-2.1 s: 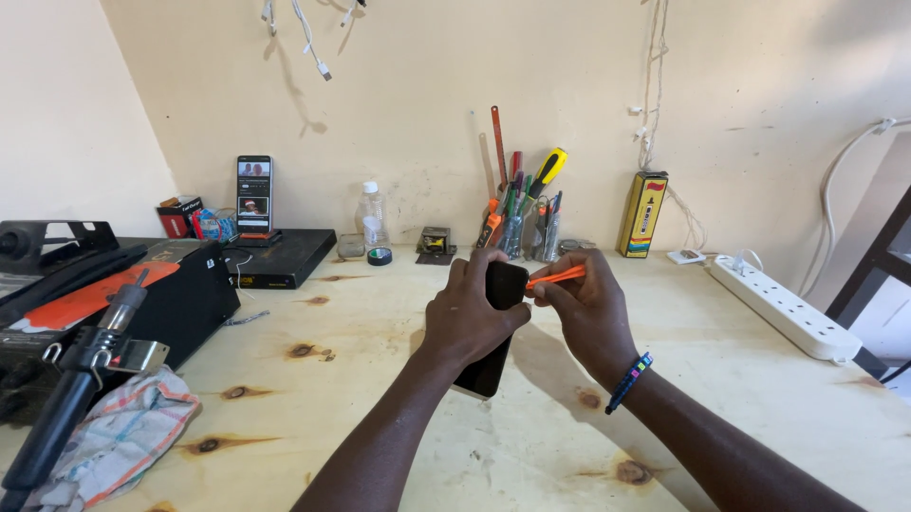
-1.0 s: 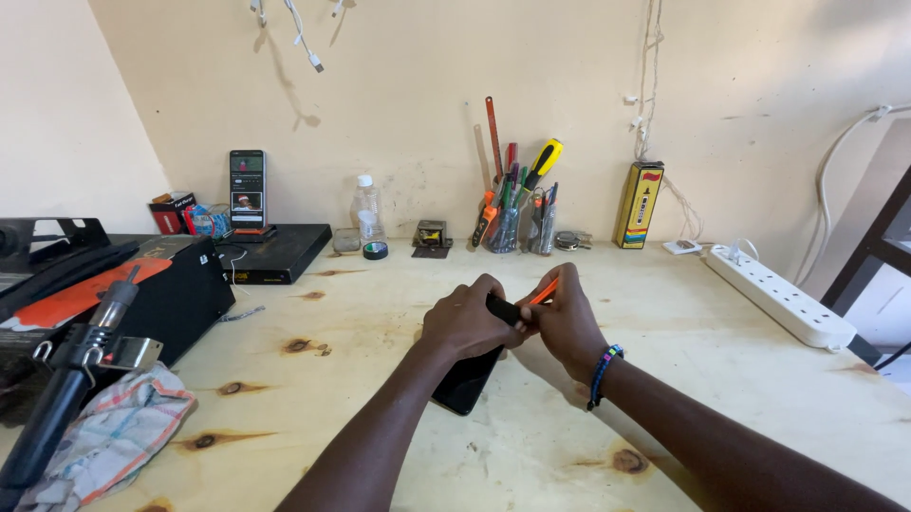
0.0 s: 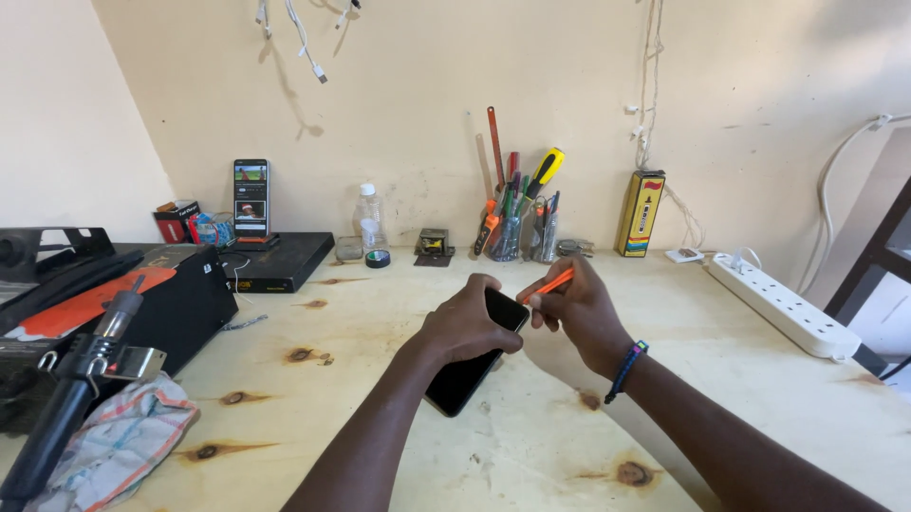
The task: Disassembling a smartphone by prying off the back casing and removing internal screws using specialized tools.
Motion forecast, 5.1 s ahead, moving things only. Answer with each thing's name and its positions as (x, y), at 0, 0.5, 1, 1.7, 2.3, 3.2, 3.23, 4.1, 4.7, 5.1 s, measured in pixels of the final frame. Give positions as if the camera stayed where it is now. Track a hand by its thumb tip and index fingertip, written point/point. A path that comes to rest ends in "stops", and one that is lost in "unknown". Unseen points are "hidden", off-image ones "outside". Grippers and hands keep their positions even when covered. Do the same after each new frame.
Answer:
black smartphone body: (474, 356) (499, 287) (503, 289) (505, 289) (468, 308) (450, 294) (452, 294) (478, 293) (481, 298) (474, 294)
black phone back cover: hidden hidden hidden hidden (469, 313) (505, 306) (505, 307) (484, 359) stops
orange pry tool: (549, 284) (552, 281) (552, 308) (556, 303) (521, 332) hidden hidden hidden hidden (579, 321)
left hand: (520, 353)/(496, 291) (516, 327)/(500, 252) (526, 327)/(500, 263) (527, 328)/(504, 261) (464, 270)/(458, 274) (419, 254)/(455, 255) (421, 253)/(456, 254) (448, 237)/(503, 243) (454, 240)/(508, 250) (447, 250)/(498, 253)
right hand: (532, 298)/(544, 280) (541, 288)/(535, 278) (531, 305)/(510, 271) (536, 304)/(508, 275) (495, 332)/(486, 319) (545, 311)/(539, 308) (545, 313)/(539, 307) (540, 326)/(542, 325) (558, 334)/(553, 332) (510, 316)/(500, 336)

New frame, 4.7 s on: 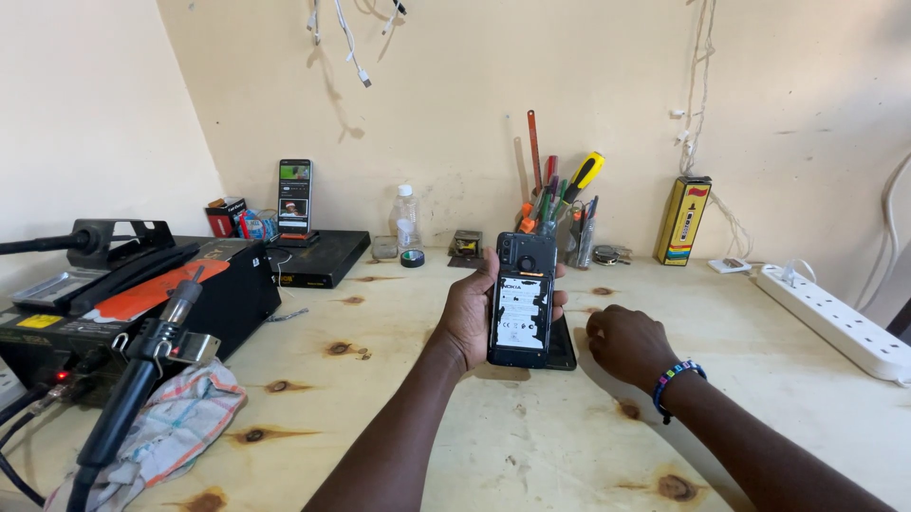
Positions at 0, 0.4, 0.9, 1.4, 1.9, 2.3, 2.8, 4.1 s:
black smartphone body: (521, 300) (513, 296) (520, 291) (523, 293) (522, 297) (489, 309) (496, 317) (506, 327)
green-handled screwdriver: (545, 208) (545, 208) (545, 208) (545, 208) (545, 208) (545, 208) (540, 204) (614, 283)
left hand: (497, 242)/(549, 254) (488, 252)/(538, 256) (479, 240)/(540, 240) (482, 240)/(544, 242) (476, 245)/(547, 250) (473, 265)/(516, 284) (487, 268)/(524, 298) (489, 267)/(523, 270)
right hand: (595, 340)/(589, 337) (548, 319)/(537, 339) (551, 324)/(543, 337) (554, 323)/(544, 337) (553, 324)/(545, 339) (577, 264)/(578, 291) (561, 203)/(541, 187) (616, 279)/(628, 258)

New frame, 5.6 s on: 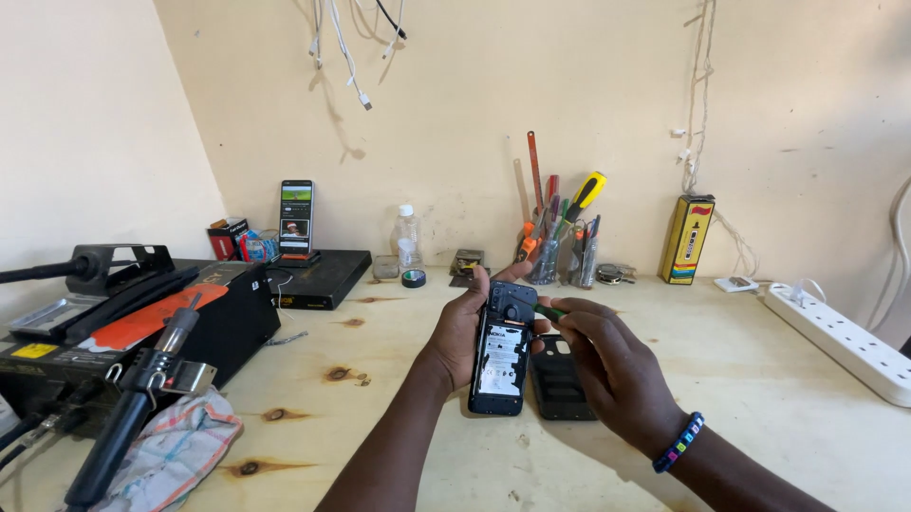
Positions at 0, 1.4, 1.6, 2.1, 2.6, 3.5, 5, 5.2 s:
black smartphone body: (503, 348) (494, 355) (495, 355) (492, 369) stops
green-handled screwdriver: (552, 314) (576, 310) (577, 311) (577, 321) (575, 323) (581, 320) stops
left hand: (481, 264)/(535, 265) (473, 264)/(540, 299) (474, 265)/(539, 300) (497, 281)/(546, 322) (501, 291)/(542, 332) (501, 292)/(543, 336) stops
right hand: (572, 339)/(558, 320) (594, 315)/(589, 309) (593, 316)/(586, 308) (581, 310)/(581, 305) (583, 334)/(577, 294) (590, 323)/(583, 307) (583, 322)/(592, 310) (584, 327)/(592, 306)

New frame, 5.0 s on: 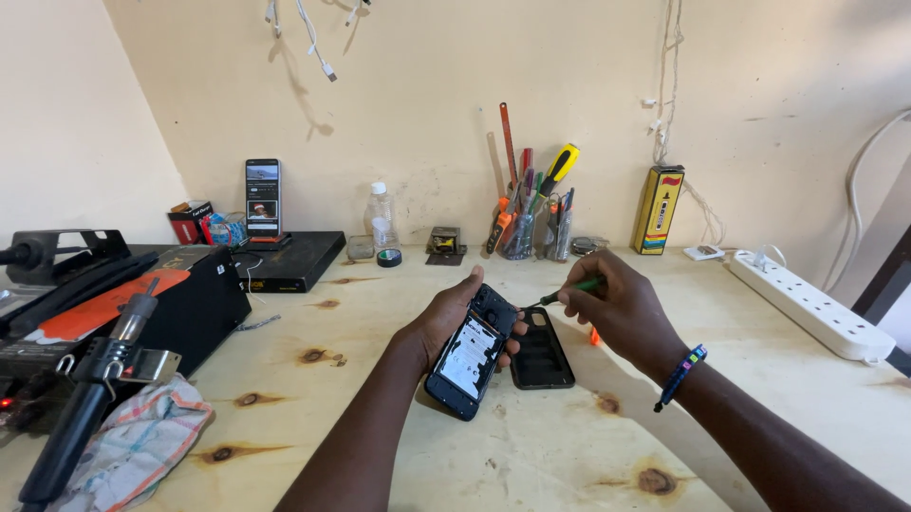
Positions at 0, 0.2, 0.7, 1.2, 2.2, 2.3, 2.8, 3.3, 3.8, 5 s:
green-handled screwdriver: (559, 296) (560, 295) (574, 311) (574, 310) (560, 297) (559, 298) (554, 300) (555, 296) (551, 283) (538, 282)
left hand: (481, 268)/(524, 313) (480, 264)/(525, 316) (489, 261)/(534, 317) (495, 270)/(539, 329) (487, 265)/(541, 300) (486, 266)/(539, 301) (485, 270)/(532, 306) (484, 270)/(530, 305) (481, 269)/(524, 306) (480, 271)/(514, 303)
right hand: (560, 295)/(569, 283) (561, 299)/(568, 279) (572, 316)/(569, 298) (576, 314)/(576, 295) (566, 298)/(573, 294) (563, 300)/(567, 295) (557, 293)/(555, 288) (566, 284)/(556, 271) (555, 283)/(545, 258) (541, 273)/(538, 261)

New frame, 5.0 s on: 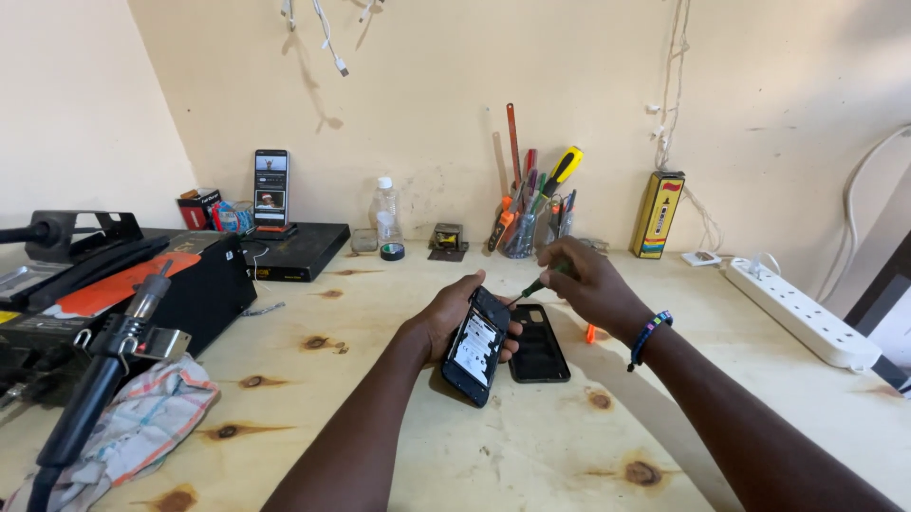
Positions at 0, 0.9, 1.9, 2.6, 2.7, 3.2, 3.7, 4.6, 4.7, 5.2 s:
black smartphone body: (477, 346) (471, 342) (481, 340) (476, 336) stops
green-handled screwdriver: (539, 283) (546, 281) (543, 284) (534, 269) stops
right hand: (543, 274)/(540, 262) (544, 265)/(544, 265) (540, 273)/(544, 263) (537, 266)/(537, 253) (533, 251)/(536, 256) (532, 247)/(526, 247) (536, 264)/(532, 249) (532, 260)/(533, 253) (531, 262)/(530, 248) (534, 267)/(528, 245)

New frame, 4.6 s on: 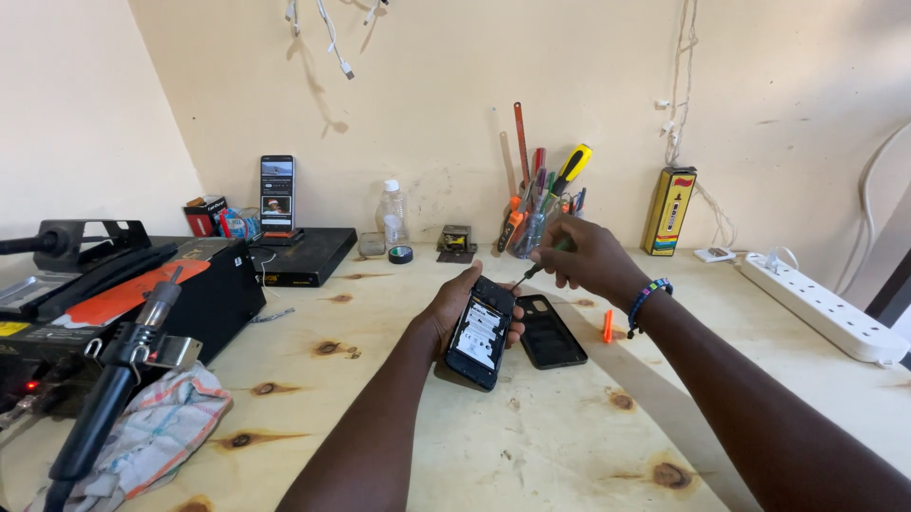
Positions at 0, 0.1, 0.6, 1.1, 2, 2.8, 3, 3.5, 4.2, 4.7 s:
black smartphone body: (480, 333) (479, 332) (480, 333) (495, 322) (493, 334) stops
green-handled screwdriver: (539, 265) (539, 265) (542, 264) (558, 278) (545, 270) (538, 267) stops
right hand: (542, 259)/(542, 252) (541, 261)/(540, 248) (544, 266)/(537, 244) (556, 277)/(541, 261) (550, 270)/(534, 253) (533, 275)/(524, 261) (529, 256)/(519, 258) (531, 256)/(518, 250) (541, 255)/(532, 255) (530, 276)/(526, 252)

